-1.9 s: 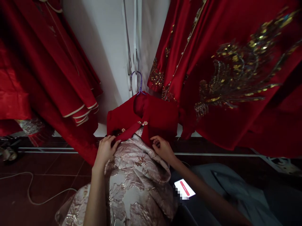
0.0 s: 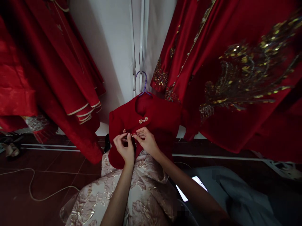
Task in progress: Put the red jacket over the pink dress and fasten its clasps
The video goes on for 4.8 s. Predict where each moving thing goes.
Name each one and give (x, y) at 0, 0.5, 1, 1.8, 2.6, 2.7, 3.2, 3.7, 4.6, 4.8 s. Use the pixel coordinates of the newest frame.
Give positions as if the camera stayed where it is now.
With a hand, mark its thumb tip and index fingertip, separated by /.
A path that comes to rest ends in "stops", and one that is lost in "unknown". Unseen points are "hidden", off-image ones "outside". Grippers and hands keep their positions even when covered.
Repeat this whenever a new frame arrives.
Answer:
left hand: (129, 137)/(127, 135) (127, 137)/(125, 134) (128, 136)/(126, 134) (138, 148)/(138, 143) (136, 147)/(134, 143) (136, 147)/(134, 144) (139, 148)/(137, 145) (138, 149)/(138, 146) stops
right hand: (134, 136)/(137, 133) (130, 134)/(132, 131) (130, 132)/(131, 130) (149, 150)/(148, 146) (138, 143)/(137, 141) (139, 143)/(138, 141) (141, 145)/(139, 143) (141, 145)/(140, 141) (143, 146)/(143, 145) (143, 146)/(143, 145)

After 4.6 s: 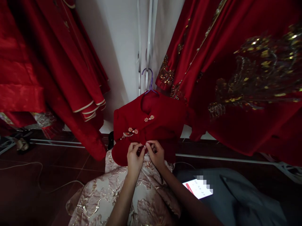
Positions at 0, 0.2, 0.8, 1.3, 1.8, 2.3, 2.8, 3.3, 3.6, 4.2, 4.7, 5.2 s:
red jacket with jeweled clasps: (149, 127) (149, 127) (149, 127) (149, 126) (150, 126) (149, 125) (151, 124) (157, 125) (158, 125) (161, 131) (156, 103) (119, 138)
pink brocade dress: (141, 193) (141, 193) (141, 193) (141, 193) (141, 193) (141, 193) (141, 193) (141, 193) (141, 193) (141, 193) (141, 193) (150, 163)
left hand: (144, 148)/(144, 146) (145, 148)/(144, 146) (144, 149)/(143, 147) (145, 144)/(139, 138) (133, 133)/(133, 132) (135, 133)/(135, 132) (140, 128)/(142, 130) (153, 119)/(152, 118) (151, 118)/(152, 118) (135, 113)/(132, 104) (120, 112)/(120, 106) (113, 127)/(114, 129)
right hand: (148, 145)/(147, 143) (148, 145)/(147, 144) (147, 146)/(147, 144) (150, 146)/(149, 144) (152, 146)/(150, 144) (151, 145)/(150, 144) (152, 145)/(151, 147) (153, 147)/(156, 153) (141, 144)/(145, 150) (141, 106)/(151, 102) (168, 106)/(172, 108) (180, 108)/(180, 112)

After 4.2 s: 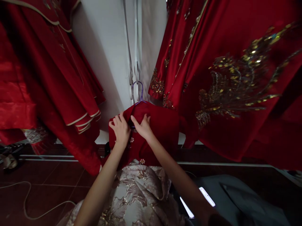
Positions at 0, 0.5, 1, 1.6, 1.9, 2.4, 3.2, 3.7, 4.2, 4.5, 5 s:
red jacket with jeweled clasps: (146, 143) (143, 115) (111, 149) stops
pink brocade dress: (133, 196) (133, 196) (138, 176) (138, 179) (134, 180) (134, 183) (138, 184) (138, 183) (134, 182) stops
left hand: (128, 123)/(124, 114) (113, 122)/(113, 116) (107, 138)/(108, 139) (119, 117)/(121, 120) (112, 125)/(114, 125) (139, 126)/(141, 127) (147, 133)/(149, 132) (155, 134)/(157, 133) (116, 128)/(115, 129) (114, 129)/(114, 129) (114, 123)/(115, 124)
right hand: (133, 116)/(142, 112) (159, 114)/(163, 116) (169, 116)/(171, 119) (170, 115)/(168, 114) (184, 116)/(182, 117) (171, 129)/(169, 129) (194, 114)/(192, 115) (174, 108)/(173, 109) (171, 108)/(170, 109) stops

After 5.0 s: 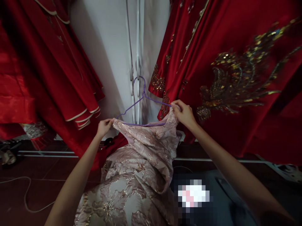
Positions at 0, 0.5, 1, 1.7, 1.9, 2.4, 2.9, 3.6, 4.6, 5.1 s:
red jacket with jeweled clasps: (112, 145) (111, 146) (107, 140) (111, 137) (111, 136) (114, 131) (134, 117) (149, 117) (145, 122) (146, 122)
pink brocade dress: (136, 176) (137, 176) (136, 178) (136, 197) stops
left hand: (114, 120)/(115, 121) (114, 132)/(114, 129) (109, 113)/(107, 119) (124, 107)/(124, 113) (121, 107)/(124, 111) (122, 108)/(123, 112) (122, 108)/(123, 113) (128, 115)/(126, 116) (141, 136)/(139, 133) (145, 136)/(145, 133)
right hand: (173, 105)/(171, 106) (171, 106)/(170, 108) (169, 108)/(168, 109) (148, 123)/(154, 123) (143, 122)/(140, 124) (143, 116)/(142, 109) (182, 107)/(182, 104) (139, 127)/(142, 128) (146, 133)/(146, 129) (148, 132)/(145, 128)

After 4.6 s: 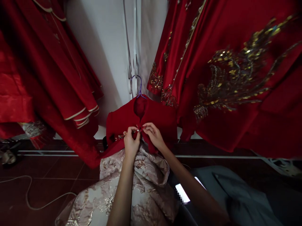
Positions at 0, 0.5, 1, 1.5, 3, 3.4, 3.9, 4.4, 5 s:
red jacket with jeweled clasps: (143, 119) (143, 119) (142, 119) (142, 120) (141, 124) stops
left hand: (139, 133)/(138, 131) (143, 134)/(143, 131) (144, 131)/(145, 130) (143, 134)/(148, 128) (142, 156)/(145, 150) (123, 139)/(123, 135) (125, 136)/(124, 133) stops
right hand: (145, 130)/(144, 127) (146, 129)/(143, 126) (146, 129)/(145, 122) (146, 134)/(145, 121) (130, 137)/(129, 134) (130, 137)/(126, 135) (128, 134)/(126, 131) stops

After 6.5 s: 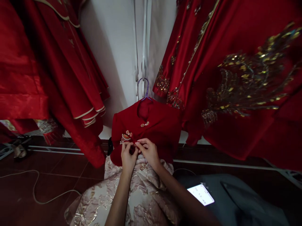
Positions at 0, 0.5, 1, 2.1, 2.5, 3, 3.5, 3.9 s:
left hand: (136, 148)/(135, 145) (137, 148)/(136, 145) (137, 149)/(136, 146) (138, 150)/(137, 147) (138, 150)/(138, 146) (139, 150)/(139, 148) (138, 150)/(138, 149) (131, 140)/(133, 141)
right hand: (137, 144)/(137, 143) (140, 145)/(141, 144) (140, 146)/(139, 143) (144, 147)/(143, 144) (143, 147)/(142, 146) (144, 147)/(142, 145) (142, 148)/(141, 147) (148, 148)/(146, 146)

